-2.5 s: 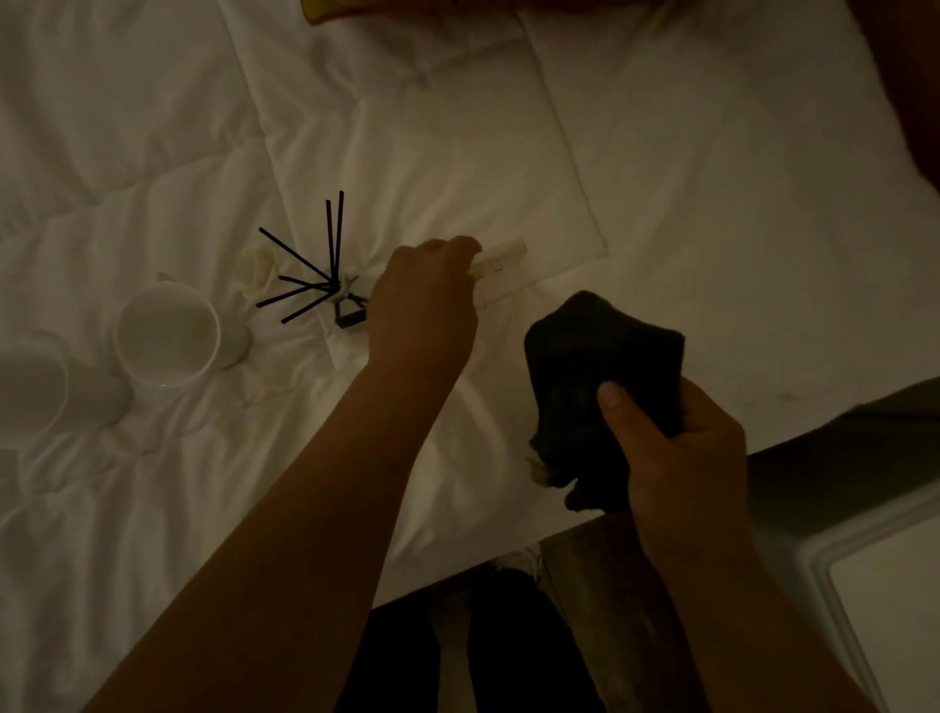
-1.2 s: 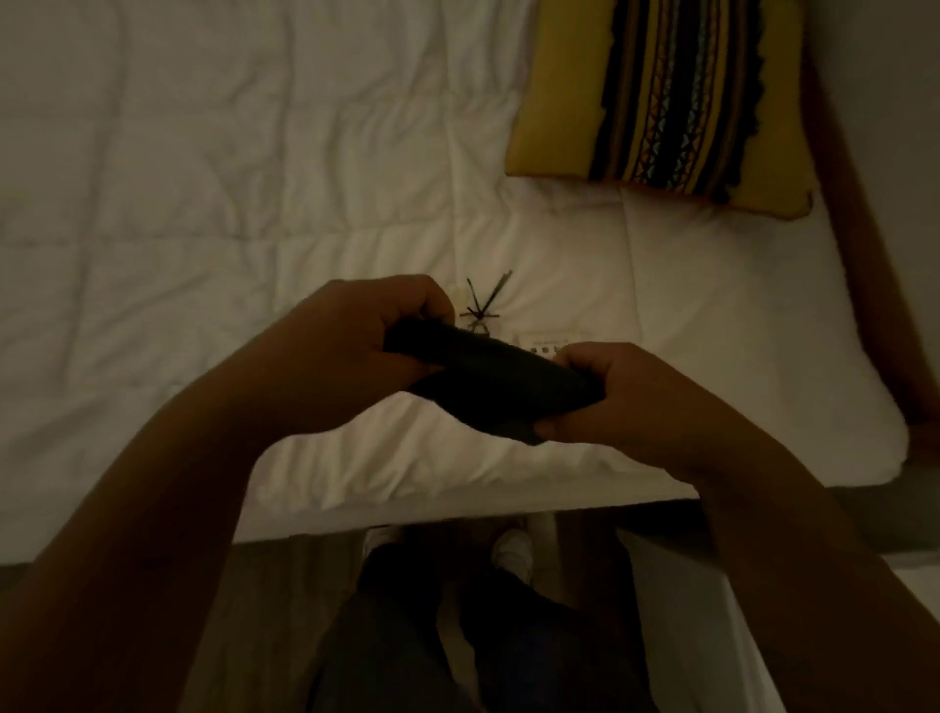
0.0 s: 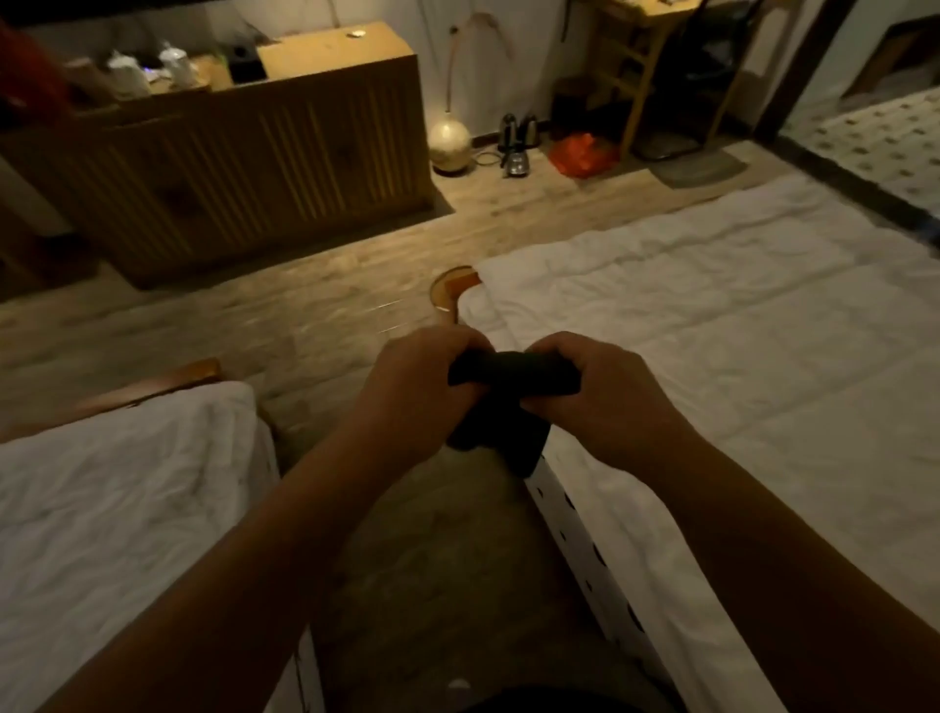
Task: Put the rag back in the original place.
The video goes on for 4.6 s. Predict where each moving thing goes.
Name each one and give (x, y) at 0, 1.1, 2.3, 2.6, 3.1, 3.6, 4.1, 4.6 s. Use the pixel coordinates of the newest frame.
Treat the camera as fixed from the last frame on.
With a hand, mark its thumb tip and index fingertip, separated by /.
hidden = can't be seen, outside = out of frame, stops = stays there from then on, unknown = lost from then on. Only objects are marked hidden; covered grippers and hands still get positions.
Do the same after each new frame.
dark green rag: (508, 400) (218, 24) outside outside outside (273, 0) outside outside
left hand: (481, 377)/(497, 343) (244, 93)/(228, 65) (253, 12)/outside (266, 20)/(267, 9) (285, 57)/(282, 50) (286, 62)/(284, 53) (291, 53)/(282, 46) (292, 17)/(294, 6)
right hand: (518, 397)/(521, 356) (272, 92)/(276, 65) (270, 4)/outside (283, 13)/(284, 3) (300, 49)/(298, 42) (301, 55)/(300, 51) (301, 52)/(299, 43) (299, 21)/(316, 13)

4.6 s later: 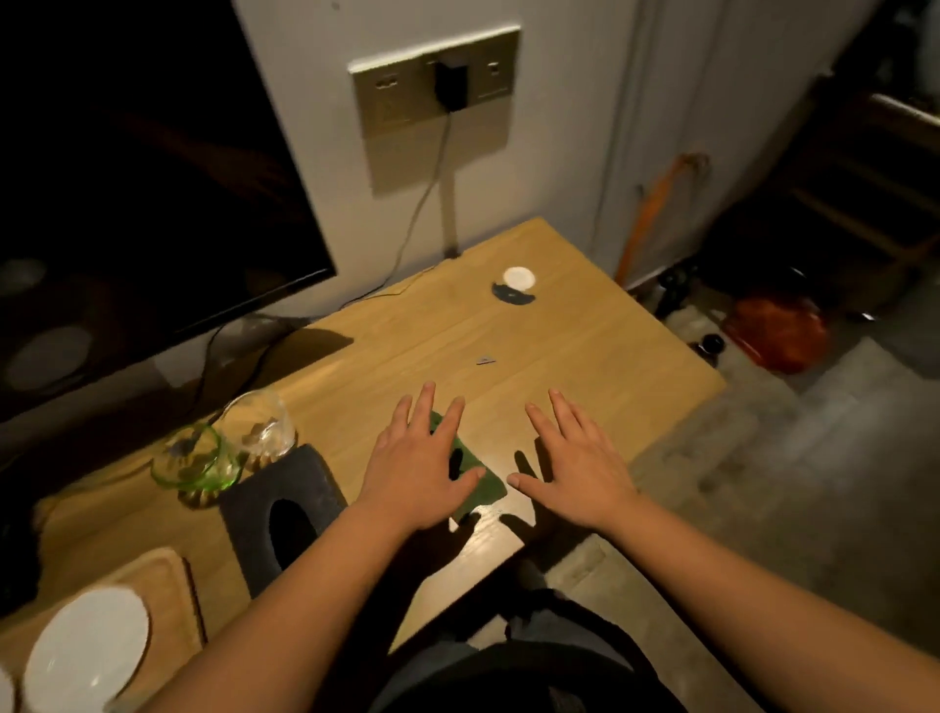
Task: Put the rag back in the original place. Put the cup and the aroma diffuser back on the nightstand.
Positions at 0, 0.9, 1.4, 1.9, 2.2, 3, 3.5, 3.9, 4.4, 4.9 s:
right hand: (507, 472)/(529, 397) outside unknown

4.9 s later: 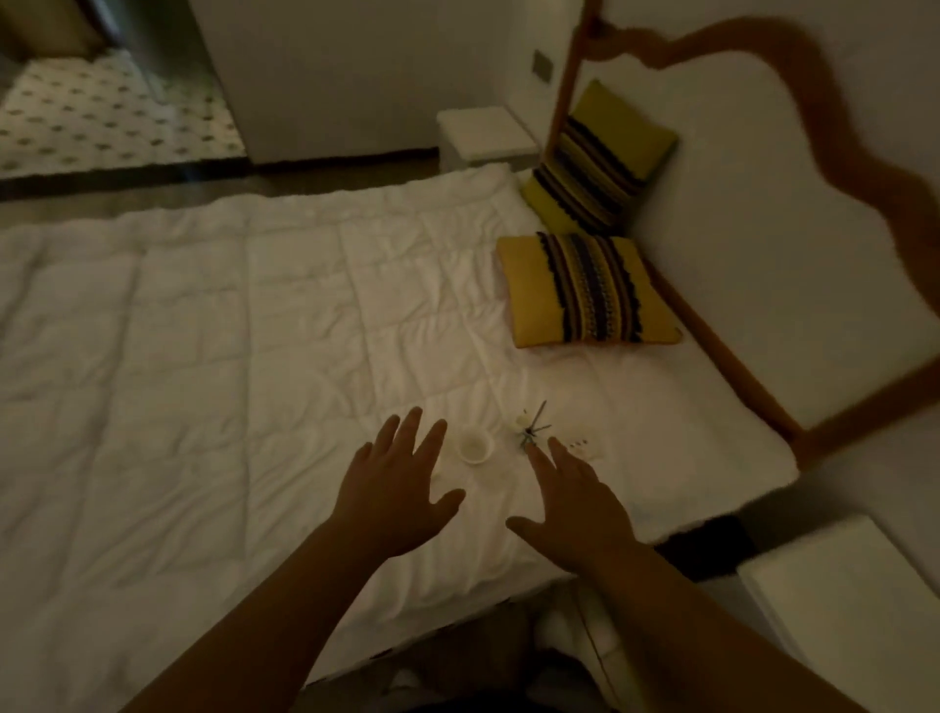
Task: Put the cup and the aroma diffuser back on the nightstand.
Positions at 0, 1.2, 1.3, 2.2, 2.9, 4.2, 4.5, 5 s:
white cup: hidden hidden hidden (441, 469) (503, 468) (846, 562) (875, 567) (889, 561)
white cup: (474, 447) hidden hidden (479, 455) (531, 471) (883, 596) (913, 608) (913, 589)
left hand: (463, 488)/(439, 411) (454, 469)/(431, 424) (457, 474)/(432, 428) (453, 489)/(447, 450) (507, 490)/(511, 448) (838, 582)/(869, 554) (862, 582)/(897, 563) (877, 574)/(912, 551)
right hand: (503, 514)/(533, 438) (452, 469)/(450, 424) (454, 474)/(450, 428) (479, 471)/(470, 442) (521, 488)/(528, 452) (853, 595)/(893, 580) (883, 602)/(932, 596) (883, 581)/(939, 586)

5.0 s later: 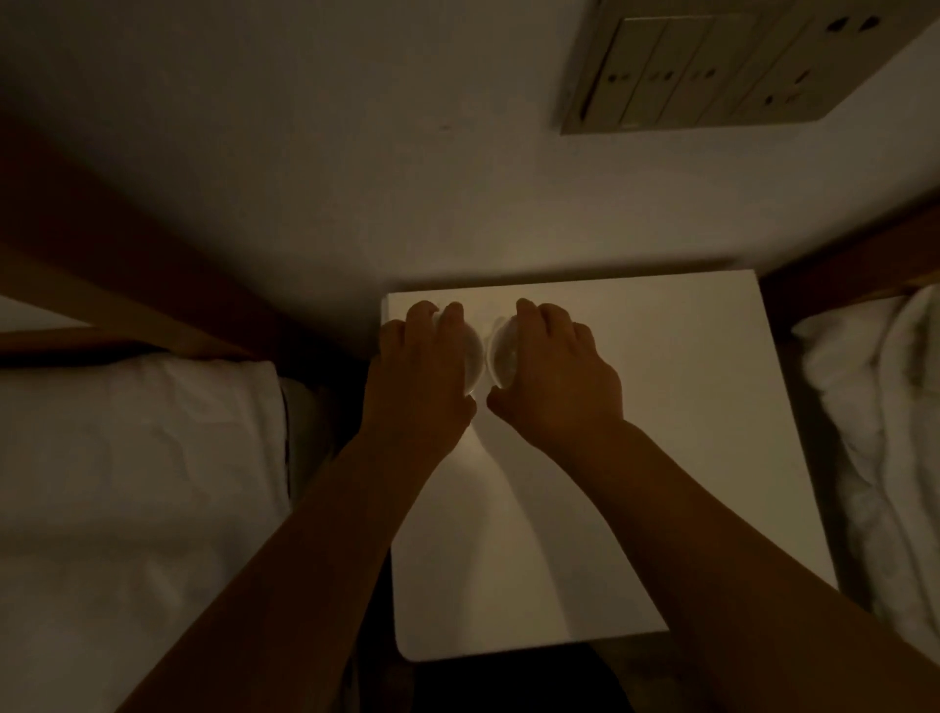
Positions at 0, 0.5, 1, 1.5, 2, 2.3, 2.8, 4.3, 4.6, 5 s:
white cup: (458, 354) (453, 334) (454, 326) (434, 332) stops
white cup: (513, 351) (510, 325) (510, 318) (523, 324) stops
left hand: (474, 392)/(454, 302) (466, 386)/(447, 296) (468, 371)/(443, 276) (466, 371)/(402, 288) (273, 447)/(191, 381) (63, 643)/outside outside outside outside outside
right hand: (486, 395)/(520, 303) (488, 372)/(514, 278) (489, 362)/(517, 265) (495, 383)/(514, 262) (298, 435)/(323, 320) (134, 621)/(98, 474) outside outside outside outside

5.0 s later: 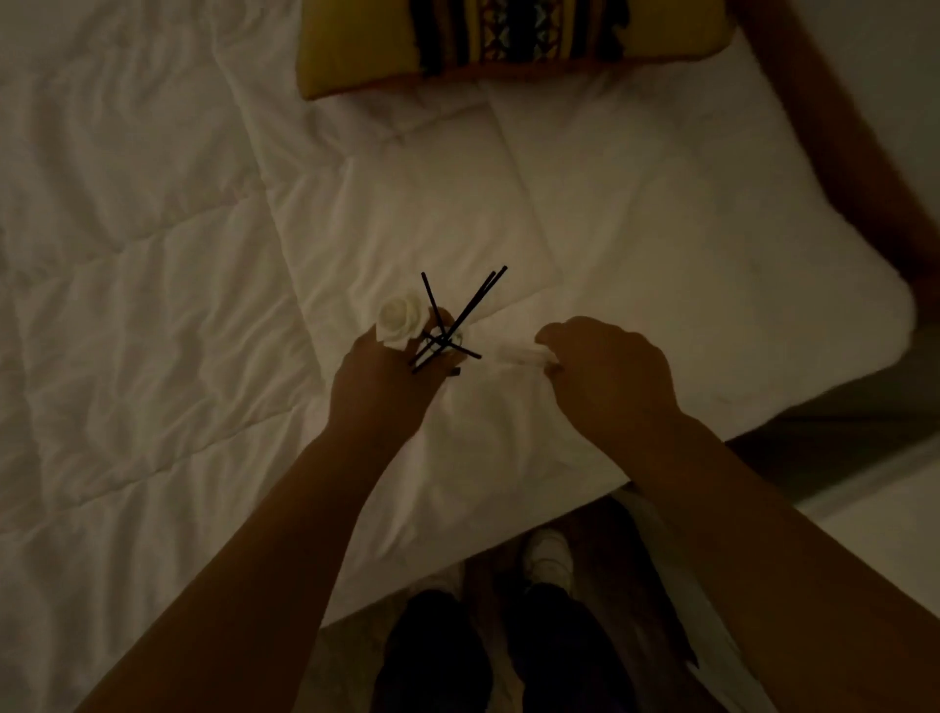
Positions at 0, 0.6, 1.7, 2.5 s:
reed aroma diffuser with white rose: (442, 344) (773, 453) outside outside
small white no-smoking sign: (535, 356) (823, 524) outside outside
left hand: (457, 352)/(451, 329) (797, 476)/(807, 453) outside outside
right hand: (554, 356)/(544, 352) (859, 551)/(848, 537) outside outside

